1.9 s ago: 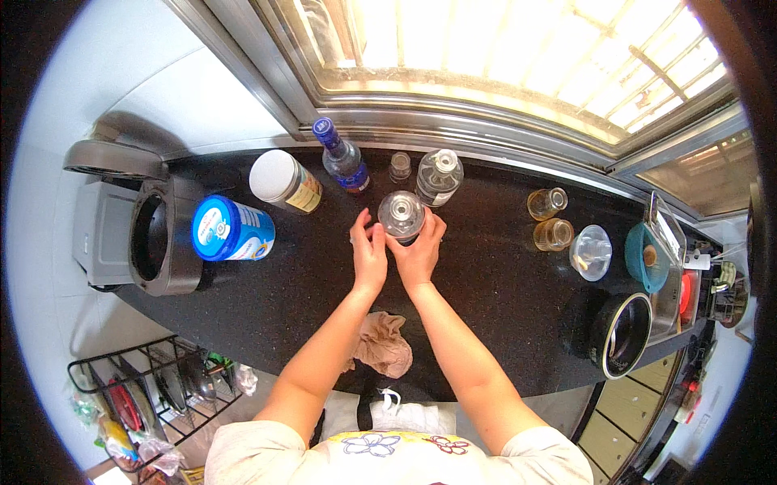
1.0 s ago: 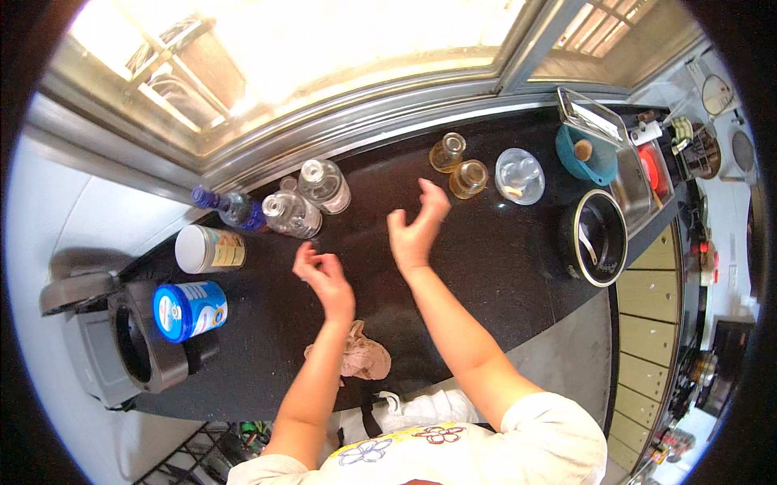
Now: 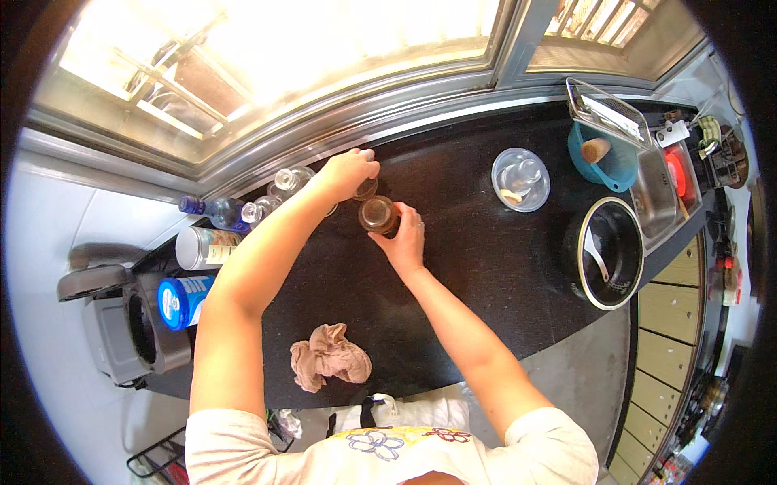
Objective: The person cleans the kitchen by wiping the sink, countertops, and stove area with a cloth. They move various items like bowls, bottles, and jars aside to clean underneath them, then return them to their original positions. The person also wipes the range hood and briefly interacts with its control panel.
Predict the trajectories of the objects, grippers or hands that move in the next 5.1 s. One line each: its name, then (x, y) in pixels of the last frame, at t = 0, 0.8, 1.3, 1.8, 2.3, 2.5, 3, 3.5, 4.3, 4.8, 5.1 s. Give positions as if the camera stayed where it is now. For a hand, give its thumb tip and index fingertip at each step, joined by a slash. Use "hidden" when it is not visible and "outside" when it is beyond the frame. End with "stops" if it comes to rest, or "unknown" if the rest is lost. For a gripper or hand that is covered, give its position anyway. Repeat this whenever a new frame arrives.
amber glass jar: (363, 186) (346, 178) (346, 178) (346, 178) (346, 178) (346, 178) (346, 178) (346, 178) hidden hidden hidden
wide amber glass jar: (380, 217) (352, 213) stops
clear plastic bowl: (521, 179) (523, 178) (369, 270) (321, 257) stops
blue basin with metal utensil tray and rolling pin: (603, 145) (603, 145) (603, 145) (603, 145) (603, 145) (589, 141) (573, 152) (469, 173) (438, 180) stops
black rice cooker pot with white paddle: (605, 252) (605, 252) (605, 252) (605, 252) (605, 252) (605, 252) (605, 252) (605, 252) (603, 248) (583, 235) (562, 183)
left hand: (355, 189)/(370, 175) (411, 235)/(414, 217) (359, 286)/(342, 260) (313, 273)/(289, 262) (545, 137)/(525, 140) (564, 100)/(547, 110) (529, 138)/(522, 128) (402, 180)/(396, 163) (501, 247)/(486, 218) (559, 270)/(535, 243) (538, 218)/(511, 197)
right hand: (374, 233)/(396, 204) (532, 201)/(543, 199) (400, 280)/(408, 261) (396, 258)/(406, 235) (638, 170)/(633, 170) (639, 137)/(625, 140) (605, 142)/(601, 129) (515, 142)/(509, 128) (627, 238)/(644, 224) (603, 252)/(601, 230) (584, 197)/(579, 176)

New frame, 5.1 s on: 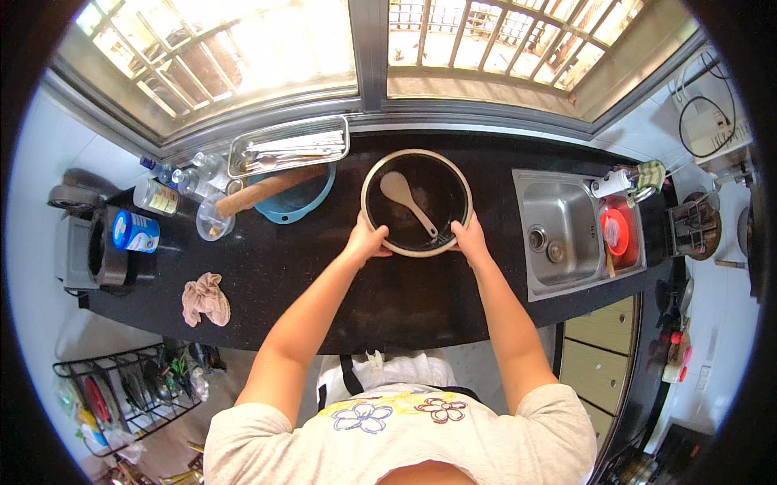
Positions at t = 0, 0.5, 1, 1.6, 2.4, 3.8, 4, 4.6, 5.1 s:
black rice cooker pot with white paddle: (416, 202) (401, 172) stops
beige cleaning cloth: (205, 299) (205, 299) (205, 298) (304, 308) (468, 281) (639, 268) (648, 256) (642, 310) (657, 276)
left hand: (387, 230)/(372, 209) (378, 213)/(361, 200) (200, 307)/(193, 293) (301, 331)/(303, 312) (439, 298)/(458, 281) (627, 280)/(635, 267) (638, 266)/(645, 253) (630, 319)/(639, 304) (647, 275)/(653, 270)
right hand: (453, 224)/(460, 205) (456, 184)/(454, 184) (231, 317)/(221, 307) (327, 332)/(316, 320) (466, 301)/(471, 286) (632, 273)/(634, 267) (642, 262)/(646, 255) (631, 331)/(637, 321) (646, 285)/(654, 278)

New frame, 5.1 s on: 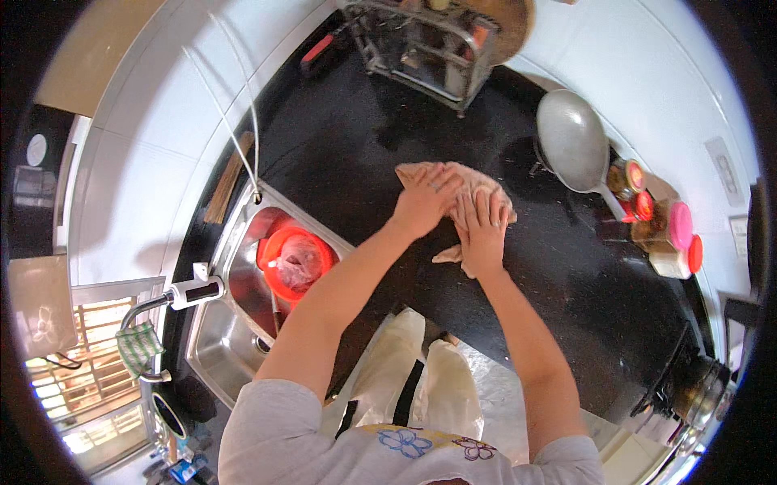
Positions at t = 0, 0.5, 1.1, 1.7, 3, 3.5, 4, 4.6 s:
beige cleaning cloth: (459, 196) (333, 109) (482, 172) (480, 274) (658, 307) (682, 256) (670, 316) (653, 331)
white jar with red lid: (677, 258) (677, 258) (677, 258) (677, 258) (677, 258) (674, 265) (676, 298) (671, 304)
left hand: (449, 202)/(456, 177) (323, 117)/(320, 101) (477, 182)/(488, 159) (469, 286)/(486, 261) (647, 306)/(659, 296) (672, 261)/(690, 248) (654, 315)/(678, 299) (644, 313)/(655, 313)
right hand: (457, 226)/(462, 196) (339, 132)/(333, 103) (481, 210)/(495, 174) (475, 319)/(490, 281) (652, 319)/(666, 304) (670, 269)/(687, 250) (668, 321)/(680, 316) (650, 354)/(664, 342)

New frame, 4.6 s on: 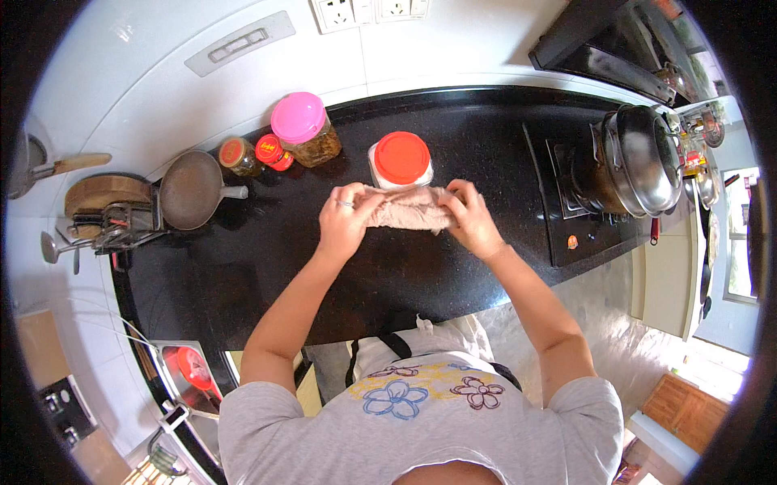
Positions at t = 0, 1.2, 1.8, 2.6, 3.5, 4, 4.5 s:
beige cleaning cloth: (404, 207) (387, 207) (413, 171) (430, 185) (423, 203) (432, 185) (372, 164)
white jar with red lid: (401, 162) (398, 165) (388, 163) (407, 194) (409, 189) (431, 201) (452, 191)
left hand: (367, 209)/(377, 197) (394, 218)/(379, 193) (407, 170)/(381, 142) (397, 224)/(398, 168) (410, 211)/(382, 158) (427, 207)/(415, 177) (323, 141)/(276, 102)
right hand: (446, 221)/(438, 200) (407, 233)/(409, 197) (417, 168)/(422, 153) (424, 169)/(418, 171) (437, 182)/(435, 182) (433, 212)/(437, 175) (371, 137)/(382, 116)

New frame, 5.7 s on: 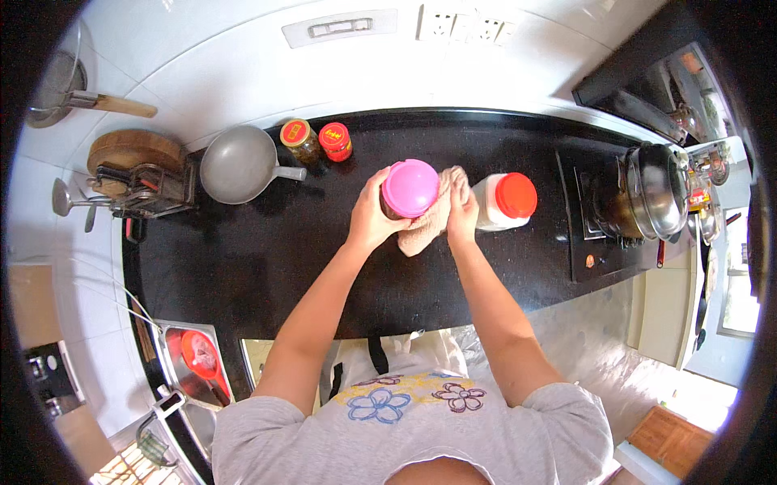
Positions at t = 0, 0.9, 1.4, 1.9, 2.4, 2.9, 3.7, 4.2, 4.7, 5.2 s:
beige cleaning cloth: (435, 213) (430, 219) (410, 219) (380, 190) (337, 134) (351, 180) (374, 234) (374, 239) (374, 235) (387, 235)
clear jar with pink lid: (408, 192) (401, 221) (387, 214) (316, 221) (375, 209) (405, 207) stops
small red-lidded sauce jar: (335, 142) (335, 142) (335, 142) (335, 142) (337, 147) (346, 192) (348, 224) (348, 244) (350, 237) (359, 226)
left hand: (411, 219)/(390, 169) (381, 245)/(405, 188) (379, 241)/(383, 198) (313, 247)/(315, 206) (395, 248)/(409, 205) (369, 231)/(338, 207) (364, 237)/(333, 212) (362, 261)/(344, 224) (359, 258)/(342, 232) (372, 243)/(358, 211)
right hand: (453, 184)/(452, 182) (429, 205)/(431, 198) (405, 213)/(408, 211) (386, 158)/(388, 157) (348, 149)/(337, 132) (354, 199)/(352, 185) (384, 237)/(381, 220) (373, 240)/(375, 228) (368, 248)/(376, 229) (388, 235)/(394, 221)

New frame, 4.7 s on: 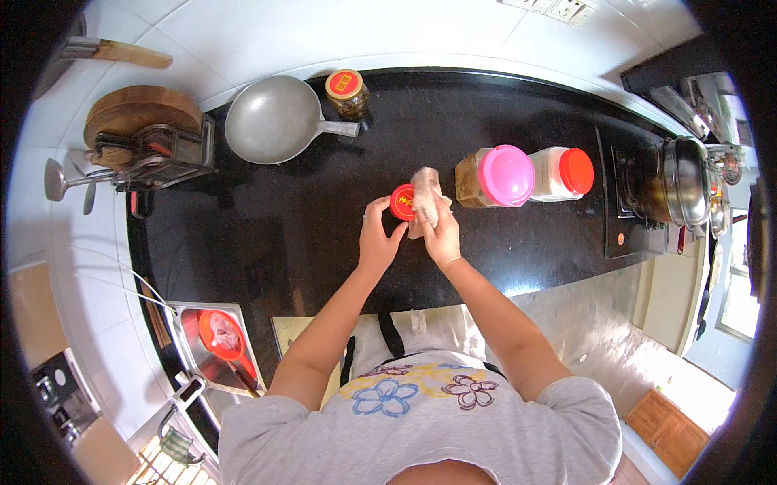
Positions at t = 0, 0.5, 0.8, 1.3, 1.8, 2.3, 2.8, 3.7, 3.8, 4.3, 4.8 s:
beige cleaning cloth: (425, 200) (435, 201) (453, 210) (473, 222) (438, 215) (436, 179) (435, 199) (424, 189) (414, 182) (424, 217) (411, 210)
small red-lidded sauce jar: (406, 202) (419, 191) (446, 198) (468, 180) (479, 169) stops
glass jar with red and gold lid: (347, 92) (347, 92) (347, 92) (347, 92) (348, 94) (409, 176) (405, 179) (386, 179) (384, 177) (389, 204) (392, 214)
left hand: (407, 224)/(389, 196) (420, 209)/(408, 174) (443, 213)/(434, 179) (468, 205)/(459, 165) (363, 97)/(337, 71) (416, 196)/(400, 152) (402, 203)/(405, 149) (375, 190)/(355, 148) (400, 190)/(368, 163) (387, 229)/(395, 172) (408, 230)/(388, 196)
right hand: (418, 214)/(426, 193) (437, 200)/(441, 185) (457, 205)/(477, 183) (477, 214)/(481, 207) (442, 209)/(451, 188) (441, 188)/(445, 170) (437, 181)/(442, 164) (439, 168)/(436, 159) (411, 165)/(403, 153) (420, 185)/(422, 185) (397, 184)/(396, 182)

